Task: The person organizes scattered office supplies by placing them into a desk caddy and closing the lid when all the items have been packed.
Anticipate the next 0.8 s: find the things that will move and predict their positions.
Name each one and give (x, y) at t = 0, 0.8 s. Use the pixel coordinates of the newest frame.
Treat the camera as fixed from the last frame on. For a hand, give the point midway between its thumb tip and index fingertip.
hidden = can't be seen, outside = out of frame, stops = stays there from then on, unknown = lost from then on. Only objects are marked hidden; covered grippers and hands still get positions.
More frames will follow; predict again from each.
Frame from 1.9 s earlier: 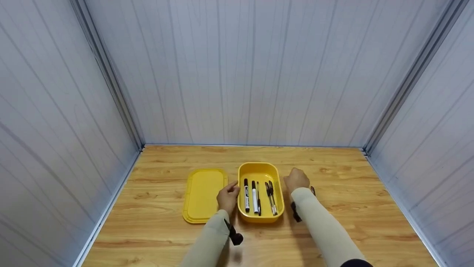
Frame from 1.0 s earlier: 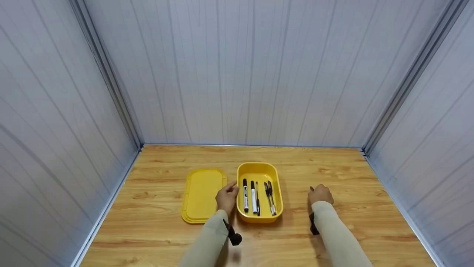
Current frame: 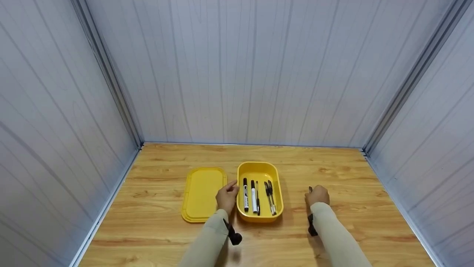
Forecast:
black-capped clear pen: (312, 196) (306, 187)
right hand: (305, 194) (297, 184)

